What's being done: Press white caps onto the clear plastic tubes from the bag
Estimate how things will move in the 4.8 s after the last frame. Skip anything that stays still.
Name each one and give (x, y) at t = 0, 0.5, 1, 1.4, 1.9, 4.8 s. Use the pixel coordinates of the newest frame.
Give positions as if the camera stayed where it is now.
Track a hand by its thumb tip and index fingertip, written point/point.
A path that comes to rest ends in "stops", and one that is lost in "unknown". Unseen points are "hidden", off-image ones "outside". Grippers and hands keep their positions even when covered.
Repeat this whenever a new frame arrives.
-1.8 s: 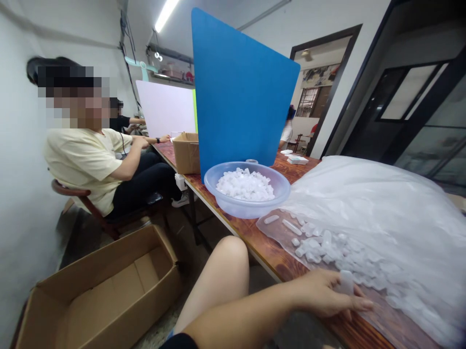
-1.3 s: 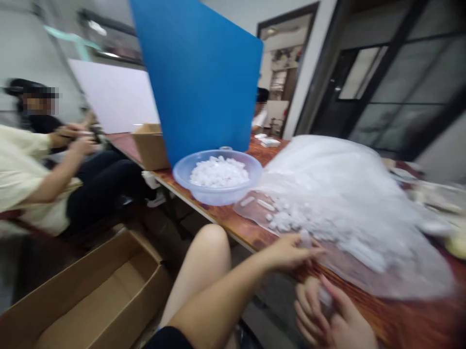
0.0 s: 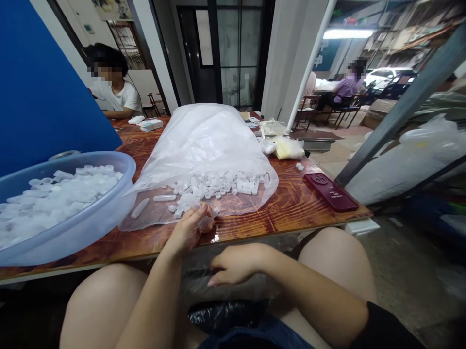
right hand: (210, 282)/(216, 278) (239, 195)/(230, 196) (224, 217)/(221, 208) (219, 217)/(217, 215) (218, 218)/(216, 200) unknown

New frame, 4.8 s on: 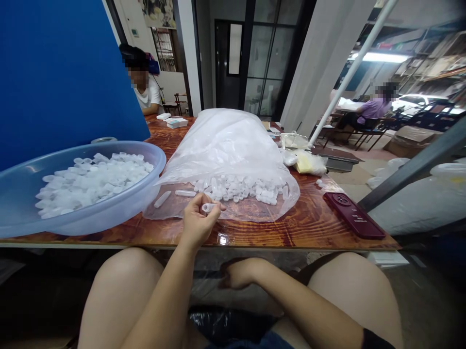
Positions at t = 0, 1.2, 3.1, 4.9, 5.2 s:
clear plastic tube: (210, 207) (238, 210) (240, 214) (253, 216) hidden
left hand: (221, 203)/(207, 212) (239, 211)/(231, 208) (240, 215)/(235, 209) (247, 230)/(244, 230) (250, 227)/(245, 220)

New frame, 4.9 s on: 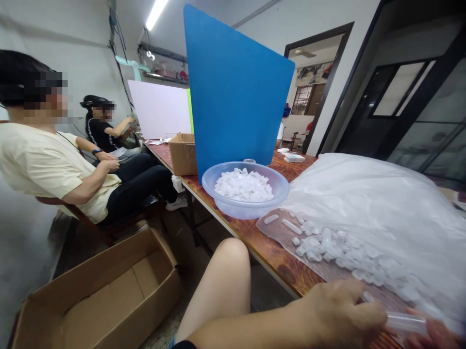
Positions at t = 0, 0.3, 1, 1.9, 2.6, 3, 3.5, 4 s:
clear plastic tube: hidden hidden hidden (321, 250) (360, 289) (354, 282) (369, 302) (370, 303)
small white cap: hidden hidden hidden hidden (421, 319) (410, 309) (388, 313) (385, 312)
left hand: (380, 332)/(368, 325) (403, 336)/(385, 316) (330, 246)/(336, 274) (328, 244)/(322, 252) (373, 301)/(360, 286) (353, 277)/(340, 281) (369, 297)/(349, 298) (374, 298)/(350, 296)

